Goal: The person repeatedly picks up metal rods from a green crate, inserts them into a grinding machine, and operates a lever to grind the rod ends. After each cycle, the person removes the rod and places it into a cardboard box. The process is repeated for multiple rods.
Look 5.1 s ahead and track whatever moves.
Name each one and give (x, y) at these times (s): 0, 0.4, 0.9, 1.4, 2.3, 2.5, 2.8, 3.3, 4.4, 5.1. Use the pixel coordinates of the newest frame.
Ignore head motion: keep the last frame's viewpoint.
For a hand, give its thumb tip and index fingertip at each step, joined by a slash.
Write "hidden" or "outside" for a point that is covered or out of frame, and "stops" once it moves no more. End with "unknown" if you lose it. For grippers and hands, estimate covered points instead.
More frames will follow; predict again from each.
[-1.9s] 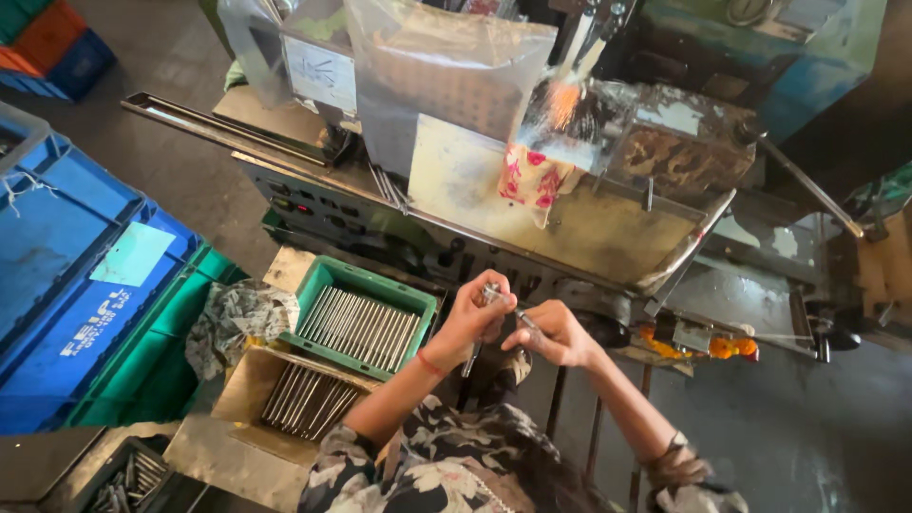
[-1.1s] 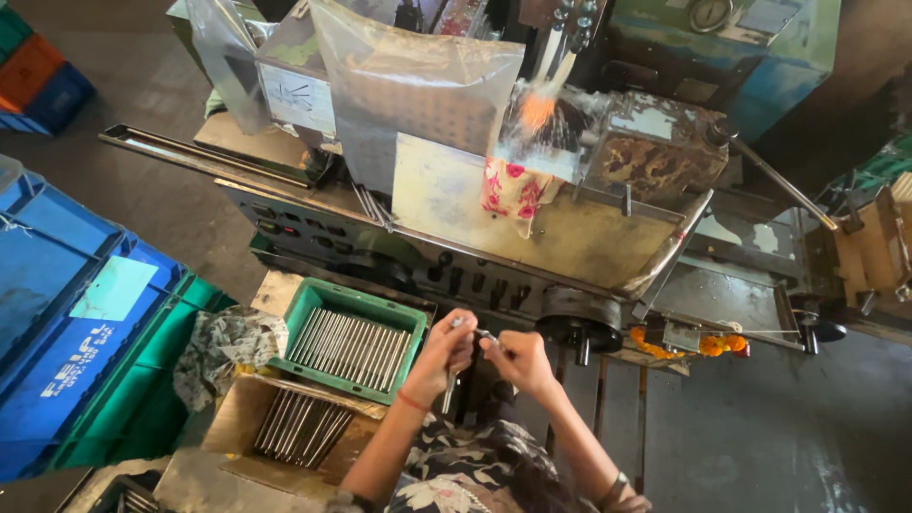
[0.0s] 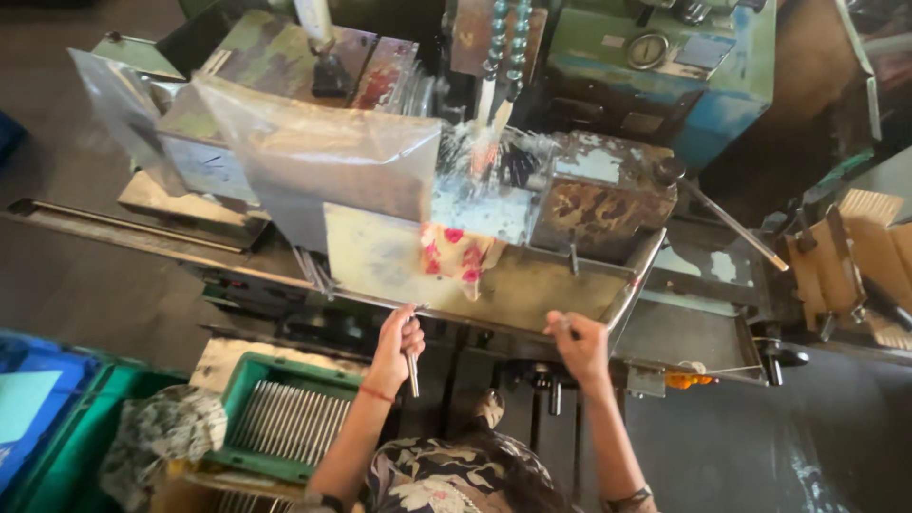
steel rod: (412, 368) (487, 231) (504, 172) (501, 177) (495, 175) (497, 177) (496, 175) (503, 165) (487, 135) (490, 135)
metal ring clamp with screw: (413, 312) (492, 174) hidden hidden hidden hidden hidden hidden (464, 125) (465, 126)
long metal machine lever: (734, 224) (719, 209) (719, 215) (719, 216) (720, 212) (720, 211) (720, 211) (721, 207) (720, 207) (734, 211)
left hand: (410, 304)/(406, 314) (497, 166)/(488, 181) (494, 108)/(489, 115) (489, 119)/(482, 122) (489, 121)/(489, 127) (491, 121)/(489, 124) (492, 122)/(482, 119) (505, 113)/(497, 114) (489, 114)/(461, 112) (485, 108)/(458, 113)
right hand: (553, 315)/(550, 326) (764, 217)/(763, 224) (765, 222)/(762, 246) (770, 223)/(763, 248) (774, 227)/(766, 251) (774, 226)/(768, 249) (775, 226)/(768, 249) (776, 220)/(769, 244) (768, 226)/(763, 250) (757, 276)/(791, 265)

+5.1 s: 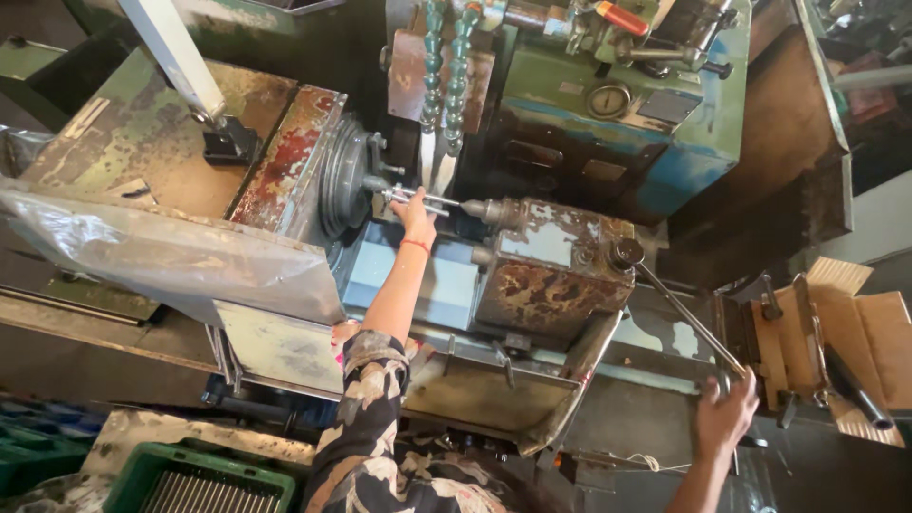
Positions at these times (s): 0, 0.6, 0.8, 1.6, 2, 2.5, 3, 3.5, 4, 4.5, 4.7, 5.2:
steel rod: (425, 208) (353, 323) (296, 388) outside outside outside hidden hidden hidden hidden hidden hidden
metal ring clamp with screw: (389, 195) (354, 314) (298, 381) outside outside (189, 506) outside outside outside outside outside outside
left hand: (420, 173)/(392, 175) (378, 321)/(379, 324) (322, 372)/(312, 392) outside outside outside outside outside outside outside outside outside
right hand: (715, 380)/(751, 371) (602, 473)/(595, 482) (579, 467)/(572, 478) (228, 502)/outside outside (229, 510)/(231, 499) outside outside outside outside outside outside

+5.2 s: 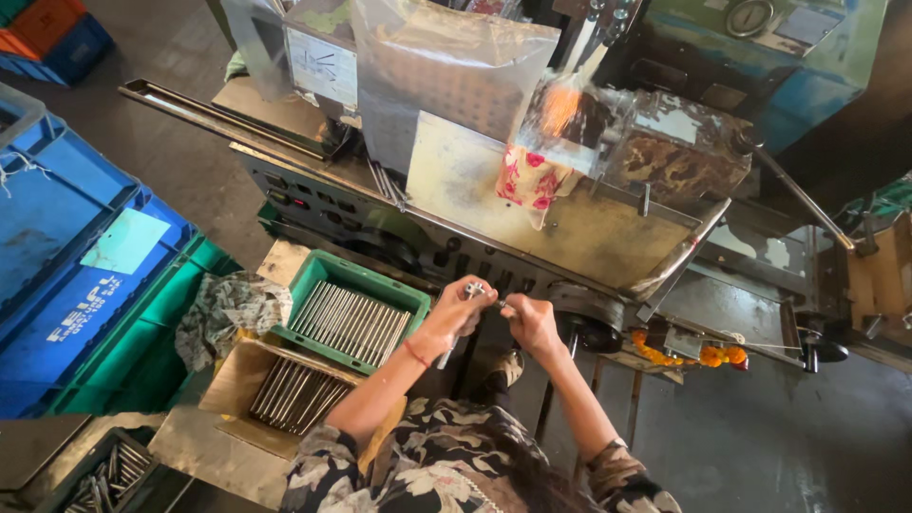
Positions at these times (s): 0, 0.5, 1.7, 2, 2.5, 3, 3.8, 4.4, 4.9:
steel rod: (452, 342) (469, 336) (455, 378) (436, 390) (436, 363) (426, 341) (562, 163) (589, 112) (586, 118)
metal ring clamp with screw: (473, 289) (485, 301) (477, 329) (466, 347) (442, 309) (422, 295) hidden hidden hidden
small metal tightening key: (506, 305) (527, 325) (497, 335) (485, 353) (504, 350) (534, 332) hidden hidden hidden
long metal machine lever: (805, 198) (805, 198) (805, 198) (805, 198) (805, 198) (805, 198) (791, 164) (789, 195) (788, 199)
left hand: (493, 294)/(487, 294) (506, 304)/(498, 303) (479, 318)/(477, 325) (467, 334)/(460, 342) (440, 303)/(434, 319) (416, 283)/(410, 308) (590, 113)/(579, 121) (586, 63)/(576, 67) (579, 72)/(568, 72)
right hand: (502, 307)/(509, 300) (515, 322)/(512, 313) (486, 342)/(501, 348) (475, 353)/(489, 362) (494, 351)/(511, 363) (524, 325)/(531, 338) (806, 186)/(809, 206) (837, 207)/(829, 236) (838, 211)/(829, 242)

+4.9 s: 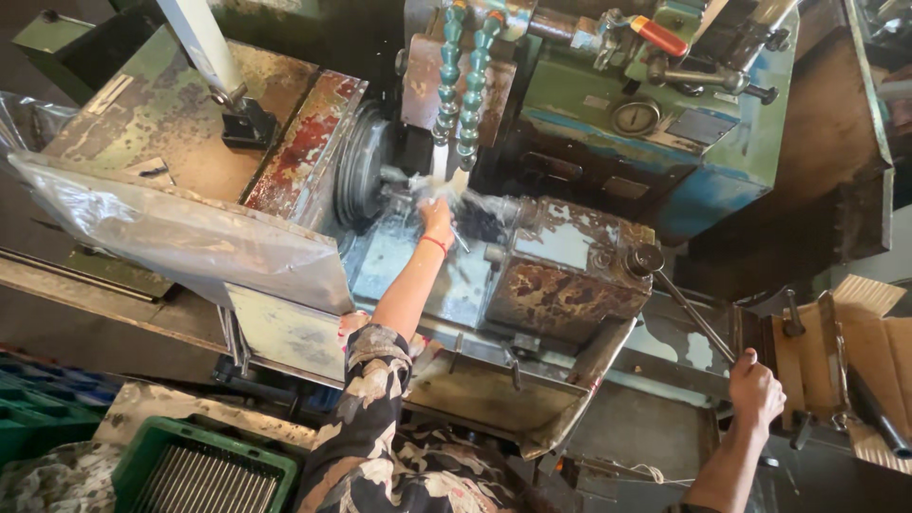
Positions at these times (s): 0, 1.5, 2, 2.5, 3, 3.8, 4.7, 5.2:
steel rod: hidden (454, 205) (439, 199) (439, 198) (438, 197) (391, 274) (176, 510) outside
steel rod: (459, 239) (458, 199) (447, 194) (446, 193) (447, 193) (437, 205) hidden hidden
metal ring clamp with screw: hidden (421, 186) (408, 186) (404, 189) (403, 190) (392, 252) (176, 502) outside
metal ring clamp with screw: hidden (432, 184) (416, 182) (414, 183) (414, 183) (403, 194) hidden hidden
long metal machine lever: (697, 316) (700, 315) (699, 320) (696, 324) (699, 325) (708, 340) stops
left hand: (446, 184)/(436, 180) (456, 174)/(432, 167) (445, 172)/(414, 165) (442, 174)/(411, 167) (440, 170)/(412, 166) (414, 268)/(404, 275) (200, 472)/(196, 508) (172, 509)/outside
right hand: (749, 338)/(745, 366) (773, 342)/(758, 363) (760, 345)/(750, 367) (747, 357)/(742, 374) (746, 371)/(744, 385) (604, 484)/(596, 493) (233, 478)/(233, 491) (208, 503)/(200, 507)

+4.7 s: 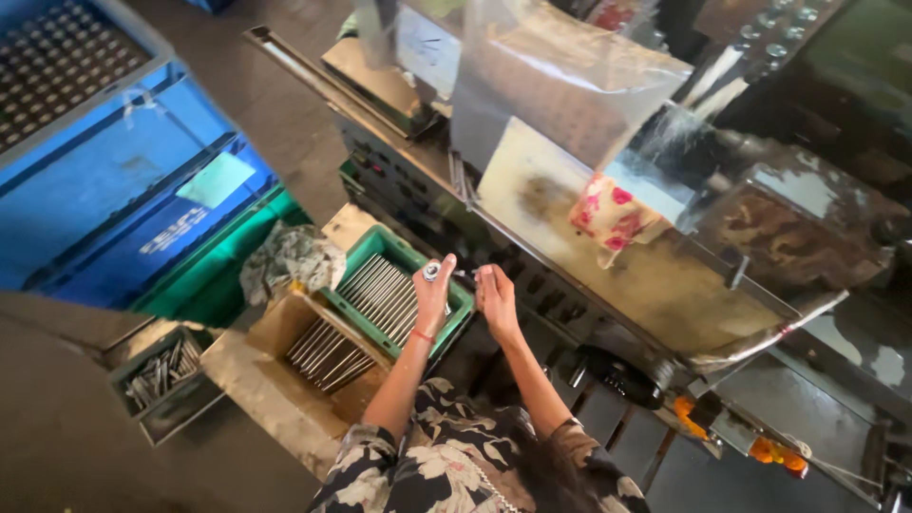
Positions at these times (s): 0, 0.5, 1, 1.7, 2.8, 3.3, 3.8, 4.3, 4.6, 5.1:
steel rod: (432, 275) (411, 294) (440, 297) hidden hidden hidden hidden hidden hidden hidden
steel rod: hidden hidden hidden hidden (462, 328) (496, 354) (474, 366) (503, 354) (476, 381) (484, 395)
metal ring clamp with screw: (433, 269) (412, 291) (443, 246) (523, 326) (474, 313) (505, 347) (511, 319) (518, 335) (524, 337) (530, 340)
small metal tightening key: hidden hidden hidden hidden hidden hidden (539, 341) (557, 364) (548, 376) (559, 375)
left hand: (455, 256)/(444, 280) (434, 270)/(420, 294) (448, 291)/(442, 291) (346, 359)/(340, 350) (468, 330)/(472, 306) (510, 363)/(509, 336) (527, 327)/(520, 325) (543, 353)/(531, 347) (542, 347)/(535, 344) (553, 354)/(543, 351)
right hand: (476, 269)/(468, 281) (454, 280)/(444, 282) (472, 257)/(470, 256) (550, 340)/(550, 337) (503, 326)/(500, 318) (539, 336)/(532, 359) (534, 342)/(544, 335) (551, 365)/(554, 350) (540, 385)/(531, 395) (556, 384)/(540, 400)

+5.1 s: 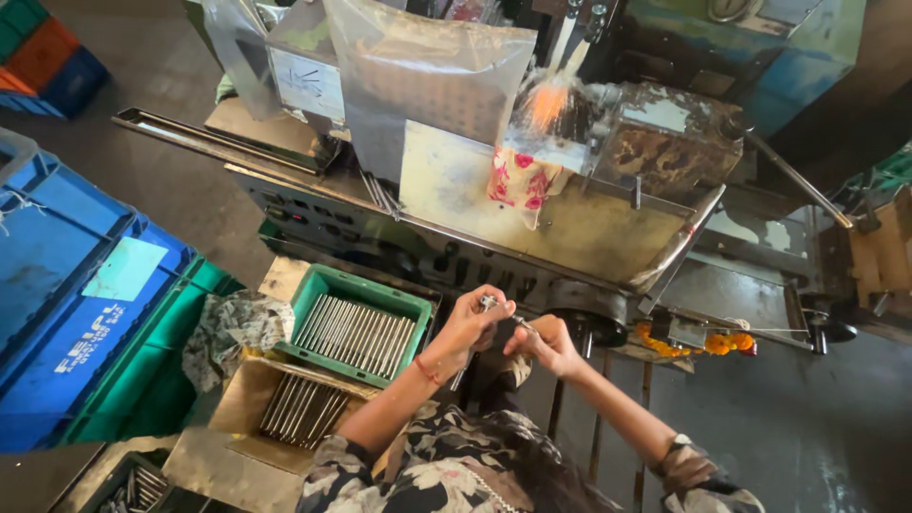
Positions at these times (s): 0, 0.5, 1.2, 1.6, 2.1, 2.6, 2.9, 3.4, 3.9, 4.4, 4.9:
steel rod: hidden hidden hidden hidden hidden hidden hidden hidden hidden (560, 85) (581, 80)
steel rod: (463, 365) (453, 339) (449, 358) (471, 346) (479, 335) (520, 224) (571, 131) (570, 109) (569, 114) (569, 105) (588, 76)
metal ring clamp with screw: (487, 302) (459, 287) (484, 305) (502, 288) (505, 274) (560, 179) hidden hidden hidden hidden (566, 56)
metal ring clamp with screw: hidden hidden hidden hidden hidden hidden hidden hidden hidden (538, 70) (554, 57)
small metal tightening key: (523, 325) (539, 326) (513, 336) (530, 322) (534, 297) hidden hidden hidden hidden hidden hidden
long metal machine lever: (798, 180) (798, 180) (798, 180) (798, 180) (798, 180) (798, 180) (787, 166) (780, 180) (781, 182) (778, 187) (782, 180)
left hand: (510, 305)/(501, 306) (482, 289)/(475, 290) (500, 313)/(496, 314) (517, 295)/(512, 294) (526, 274)/(517, 280) (569, 171)/(557, 181) (587, 79)/(579, 88) (566, 54)/(560, 60) (564, 63)/(550, 63) (567, 63)/(555, 59) (588, 53)/(567, 49)
right hand: (523, 332)/(515, 355) (524, 329)/(525, 351) (505, 352)/(520, 361) (520, 332)/(507, 347) (536, 300)/(520, 326) (622, 220)/(628, 223) (824, 161)/(834, 175) (836, 184)/(829, 214) (844, 189)/(831, 218) (838, 195)/(827, 223) (851, 185)/(840, 210)

